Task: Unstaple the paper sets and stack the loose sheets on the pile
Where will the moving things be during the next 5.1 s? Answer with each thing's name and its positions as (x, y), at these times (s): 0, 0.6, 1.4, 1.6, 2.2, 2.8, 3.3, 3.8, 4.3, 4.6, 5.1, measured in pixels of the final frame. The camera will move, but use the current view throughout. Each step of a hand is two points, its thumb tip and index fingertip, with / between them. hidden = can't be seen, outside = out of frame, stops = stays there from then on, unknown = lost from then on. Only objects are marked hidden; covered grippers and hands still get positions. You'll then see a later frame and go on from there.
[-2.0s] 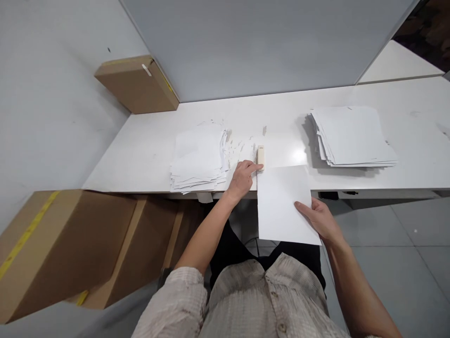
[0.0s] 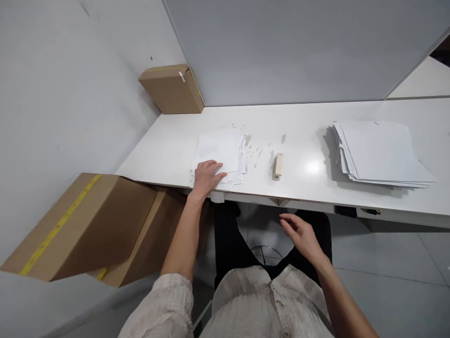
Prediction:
white paper set: (219, 153) (218, 152) (256, 218) (259, 221) (255, 211) (256, 218) (287, 176) (290, 168) (289, 169) (289, 178) (302, 228)
left hand: (224, 172)/(221, 165) (219, 167)/(216, 172) (222, 176)/(224, 171) (222, 175)/(223, 176) (245, 230)/(251, 227) (233, 203)/(238, 207) (252, 173)/(253, 176) (262, 166)/(263, 169) (262, 165)/(261, 174) (262, 173)/(262, 181) (266, 180)/(270, 172)
right hand: (282, 221)/(279, 216) (267, 229)/(263, 225) (269, 220)/(263, 219) (272, 222)/(266, 222) (275, 208)/(263, 210) (269, 221)/(262, 218) (300, 188)/(295, 181) (297, 180)/(294, 173) (295, 179)/(291, 173) (299, 190)/(295, 186) (312, 227)/(307, 224)

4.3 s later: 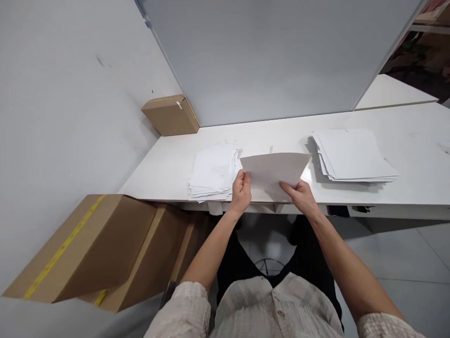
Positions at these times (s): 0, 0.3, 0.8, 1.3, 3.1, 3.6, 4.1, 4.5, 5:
white paper set: (274, 175) (274, 183) (293, 229) (290, 219) (380, 147) (350, 153) stops
white paper set: (212, 169) (212, 169) (212, 169) (212, 169) (212, 169) (212, 169) (212, 169) (213, 167) (248, 212)
left hand: (250, 173)/(251, 181) (250, 179)/(252, 187) (256, 186)/(260, 180) (256, 184)/(269, 177) (255, 186)/(269, 177) (245, 184)/(254, 175) (226, 189)/(223, 183) (215, 180)/(216, 183) (250, 228)/(249, 226)
right hand: (281, 183)/(278, 179) (285, 192)/(282, 189) (302, 226)/(299, 225) (299, 215)/(297, 214) (387, 156)/(391, 155) (337, 174)/(339, 168) (274, 228)/(271, 224) (269, 233)/(265, 230) (260, 218)/(255, 216)

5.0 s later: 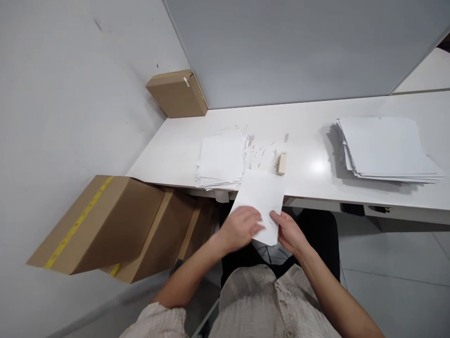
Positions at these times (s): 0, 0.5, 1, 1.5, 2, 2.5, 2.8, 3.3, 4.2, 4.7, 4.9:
white paper set: (259, 205) (269, 222) (259, 206) (265, 216) (291, 171) (290, 169) (290, 161) (290, 198) (297, 225) (303, 224) (303, 219)
left hand: (261, 222)/(259, 219) (231, 178)/(233, 175) (253, 218)/(260, 214) (244, 207)/(243, 206) (258, 172)/(260, 179) (264, 164)/(266, 167) (263, 160)/(257, 172) (268, 184)/(264, 192) (278, 200)/(276, 204) (271, 188)/(272, 184) (272, 175)/(277, 167)
right hand: (270, 211)/(265, 209) (282, 225)/(275, 224) (280, 211)/(269, 211) (277, 219)/(271, 213) (303, 185)/(299, 179) (301, 176)/(298, 170) (300, 174)/(296, 166) (303, 208)/(297, 202) (313, 224)/(306, 214) (318, 220)/(311, 212) (319, 216)/(311, 208)

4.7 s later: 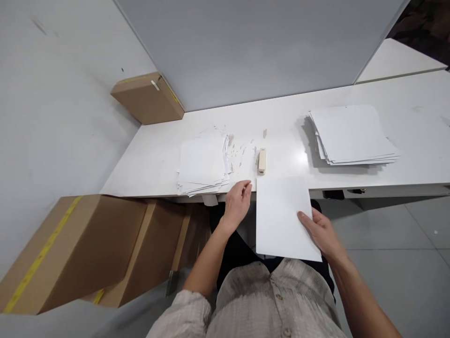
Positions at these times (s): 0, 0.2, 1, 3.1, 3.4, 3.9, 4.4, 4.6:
white paper set: (285, 218) (286, 213) (286, 205) (348, 134) stops
left hand: (252, 187)/(253, 183) (251, 174)/(256, 165) (251, 174)/(263, 164) (248, 178)/(262, 166) (247, 179)/(258, 168) (208, 186)/(208, 179) (204, 180)/(206, 179) (205, 185)/(206, 183)
right hand: (299, 212)/(293, 205) (299, 208)/(294, 201) (299, 200)/(294, 196) unknown

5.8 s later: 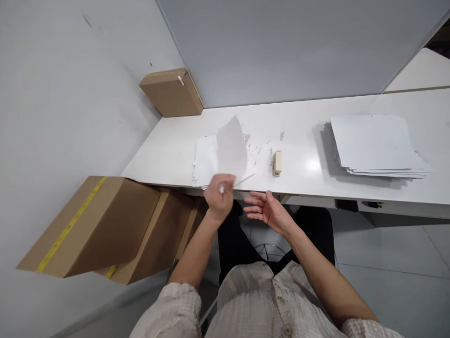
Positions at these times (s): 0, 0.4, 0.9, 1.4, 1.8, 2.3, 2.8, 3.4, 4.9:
white paper set: (231, 153) (266, 204) (264, 213) (265, 214) (271, 193) (281, 171) (283, 174) (300, 217) (300, 208)
left hand: (231, 182)/(234, 184) (239, 201)/(237, 190) (229, 205)/(237, 196) (241, 218)/(242, 212) (249, 194)/(250, 189) (259, 164)/(255, 170) (257, 169)/(255, 180) (268, 170)/(277, 161) (264, 174)/(279, 168)
right hand: (266, 191)/(251, 195) (274, 205)/(270, 203) (276, 209)/(269, 208) (274, 214)/(268, 212) (285, 202)/(282, 193) (294, 173)/(293, 168) (300, 185)/(295, 178) (311, 208)/(306, 204) (312, 202)/(309, 196)

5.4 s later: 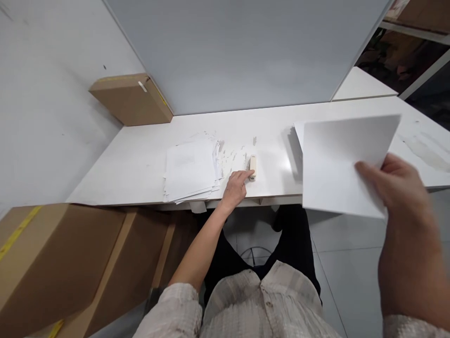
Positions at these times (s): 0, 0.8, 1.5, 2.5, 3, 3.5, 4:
white paper set: (345, 164) (328, 144) stops
white paper set: (191, 167) (191, 167) (192, 162) (242, 231) (238, 217) (241, 223) (254, 208)
left hand: (241, 182)/(254, 172) (235, 181)/(242, 171) (198, 178)/(202, 177) (197, 184)/(200, 185) (227, 234)/(233, 226) (217, 221)/(218, 223) (230, 209)/(230, 217)
right hand: (355, 166)/(356, 161) (275, 181)/(273, 180) (269, 185)/(267, 184) (253, 221)/(247, 222) (253, 206)/(243, 210) (249, 221)/(248, 215) (264, 214)/(261, 209)

